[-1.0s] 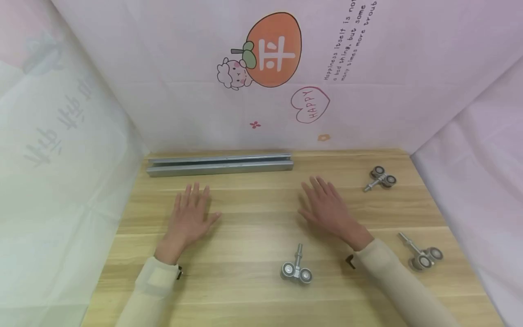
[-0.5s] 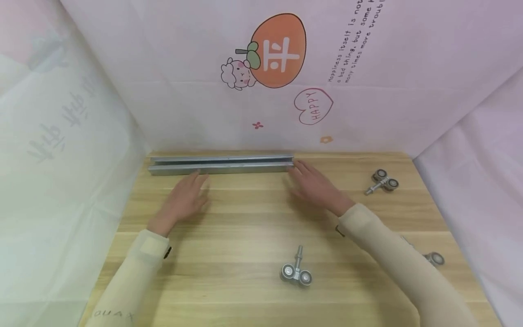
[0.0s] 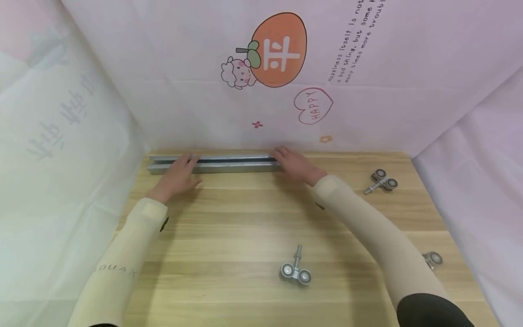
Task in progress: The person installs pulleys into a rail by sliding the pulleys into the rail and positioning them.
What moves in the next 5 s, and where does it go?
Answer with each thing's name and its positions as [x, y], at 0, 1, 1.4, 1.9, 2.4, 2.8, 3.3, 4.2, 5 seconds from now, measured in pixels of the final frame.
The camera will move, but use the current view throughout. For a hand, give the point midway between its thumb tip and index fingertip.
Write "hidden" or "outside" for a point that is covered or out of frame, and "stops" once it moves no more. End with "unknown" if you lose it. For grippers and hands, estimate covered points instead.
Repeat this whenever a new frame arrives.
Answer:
silver metal channel rail: [222, 164] [222, 164] [223, 164] [222, 166] [224, 176] [225, 186] [227, 200] [227, 208] [227, 208]
left hand: [206, 167] [196, 164] [194, 164] [195, 166] [196, 174] [197, 185] [198, 199] [196, 207] [186, 208]
right hand: [278, 163] [276, 162] [277, 160] [279, 162] [284, 172] [289, 185] [291, 201] [291, 207] [301, 205]

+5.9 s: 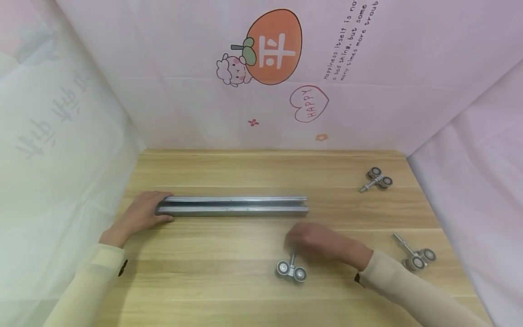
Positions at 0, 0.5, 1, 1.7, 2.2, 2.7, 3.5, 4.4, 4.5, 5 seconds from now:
metal wheeled pulley with bolt: [292, 267] [291, 267] [292, 267] [293, 263] [293, 261] [295, 254] [291, 251] [290, 251] [290, 251] [296, 250]
right hand: [298, 246] [295, 255] [296, 256] [303, 252] [305, 254] [301, 257] [297, 255] [299, 254] [300, 254] [305, 250]

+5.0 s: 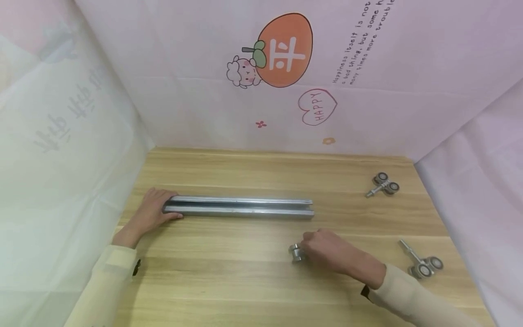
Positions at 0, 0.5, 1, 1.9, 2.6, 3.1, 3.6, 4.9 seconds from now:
metal wheeled pulley with bolt: [301, 253] [321, 245] [335, 229] [329, 213] [323, 210] [321, 209] [315, 208] [302, 207]
right hand: [310, 253] [331, 245] [344, 231] [338, 213] [327, 209] [325, 209] [319, 207] [306, 206]

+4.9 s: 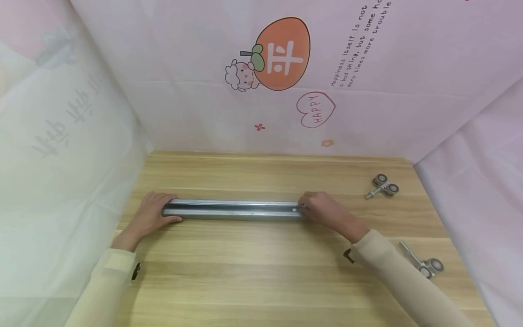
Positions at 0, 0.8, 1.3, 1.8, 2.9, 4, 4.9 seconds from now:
metal wheeled pulley with bolt: [301, 209] [282, 209] [273, 209] [265, 209] [249, 208] [236, 207] [237, 206]
right hand: [305, 209] [287, 209] [278, 209] [270, 208] [254, 208] [241, 206] [253, 204]

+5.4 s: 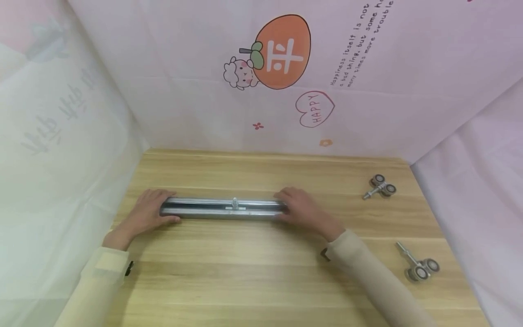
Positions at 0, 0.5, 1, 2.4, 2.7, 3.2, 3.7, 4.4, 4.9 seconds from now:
left hand: [183, 206] [201, 198] [221, 196] [247, 206] [244, 207] [241, 208] [235, 208] stops

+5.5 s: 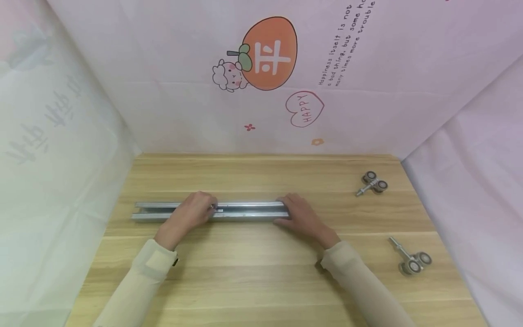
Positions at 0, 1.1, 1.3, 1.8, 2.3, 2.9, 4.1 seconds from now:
metal wheeled pulley with bolt: [214, 210] [190, 210] [188, 210] [178, 210] [168, 210] [155, 210] [150, 211]
left hand: [220, 210] [195, 211] [193, 211] [183, 210] [173, 210] [159, 209] [155, 210]

